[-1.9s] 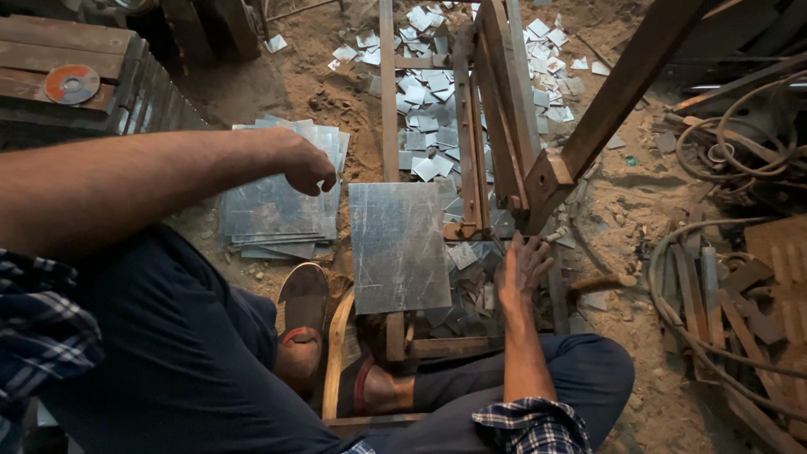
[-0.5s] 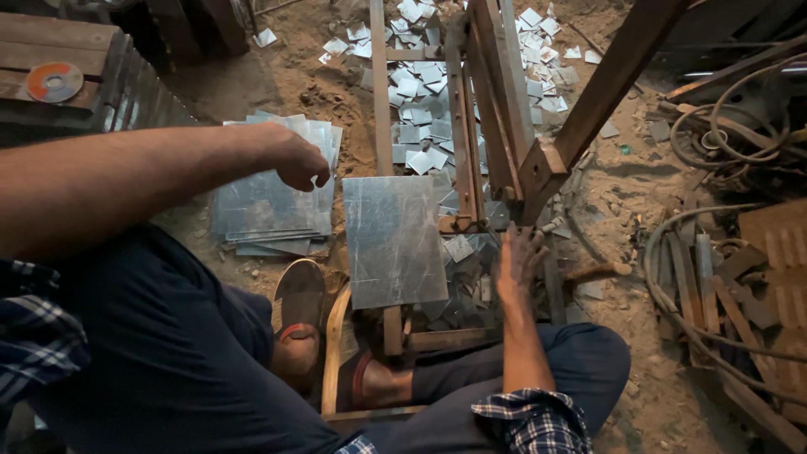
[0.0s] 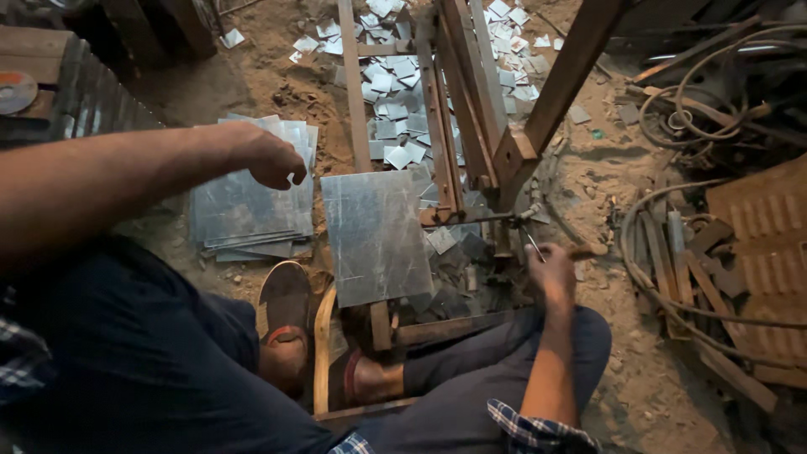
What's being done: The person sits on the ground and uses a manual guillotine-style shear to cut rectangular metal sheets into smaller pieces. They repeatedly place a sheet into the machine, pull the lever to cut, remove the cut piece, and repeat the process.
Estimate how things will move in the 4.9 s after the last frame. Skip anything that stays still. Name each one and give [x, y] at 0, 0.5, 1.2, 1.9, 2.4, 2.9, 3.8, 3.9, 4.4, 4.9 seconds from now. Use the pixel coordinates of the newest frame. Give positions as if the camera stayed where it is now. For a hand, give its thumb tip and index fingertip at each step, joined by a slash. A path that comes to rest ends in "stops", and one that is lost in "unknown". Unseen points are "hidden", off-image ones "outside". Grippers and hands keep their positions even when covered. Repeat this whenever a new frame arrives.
small silver wrench: [535, 246] [530, 232] [529, 240] [497, 244] hidden hidden hidden hidden hidden hidden
yellow-handled welding electrode holder: hidden hidden hidden hidden hidden [497, 267] [649, 123] [648, 155] stops
dark metal pliers: hidden hidden hidden hidden hidden hidden hidden [714, 191] [508, 244] [475, 238]
left hand: [290, 193]/[303, 188] [289, 196]/[302, 191] [285, 193]/[298, 187] [286, 215]/[299, 208] [273, 198]/[286, 191] [277, 200]/[291, 194] [288, 194]/[302, 188] [285, 198]/[299, 192] [295, 209]/[309, 204] [293, 206]/[307, 202]
right hand: [531, 246]/[539, 244] [531, 240]/[535, 230] [533, 235]/[529, 228] [501, 248]/[506, 250] [498, 249]/[496, 252] [506, 265]/[510, 260] [804, 141]/[797, 146] [720, 184]/[718, 187] [504, 243]/[513, 225] [461, 238]/[467, 220]

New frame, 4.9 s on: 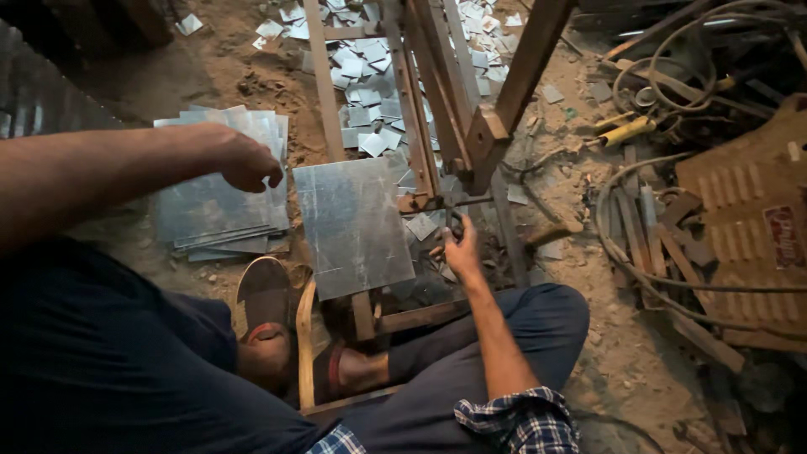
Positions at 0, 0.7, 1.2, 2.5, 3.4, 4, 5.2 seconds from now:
dark metal pliers: [454, 222] [446, 219] [449, 218] [461, 204] [451, 205] [452, 200] [456, 199]
left hand: [265, 197]/[280, 193] [266, 196]/[279, 191] [264, 194]/[276, 188] [233, 176]/[254, 167] [260, 206]/[274, 200] [245, 198]/[263, 197] [236, 194]/[258, 196]
right hand: [440, 222]/[446, 204] [432, 213]/[445, 194] [445, 214]/[451, 195] [446, 206]/[446, 192] [430, 196]/[440, 188] [435, 196]/[449, 193] [440, 203]/[446, 189]

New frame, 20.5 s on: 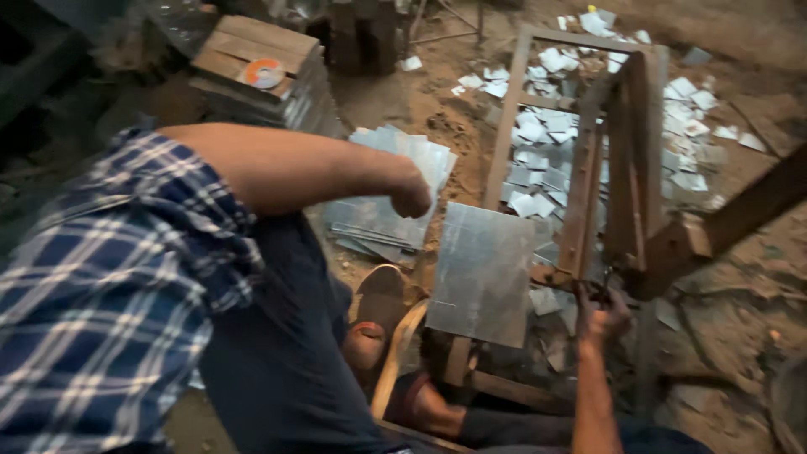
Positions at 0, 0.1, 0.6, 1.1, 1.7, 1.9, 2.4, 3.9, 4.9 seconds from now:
dark metal pliers: [598, 294] [603, 295] [600, 304] [610, 306] [597, 298] [597, 300] [606, 308] [601, 298] [601, 296]
right hand: [578, 276]/[597, 278] [581, 273]/[602, 268] [583, 293]/[593, 285] [597, 293]/[601, 285] [576, 284]/[588, 282] [575, 284]/[588, 280] [599, 289]/[597, 288] [583, 278]/[590, 275] [583, 279]/[591, 278]

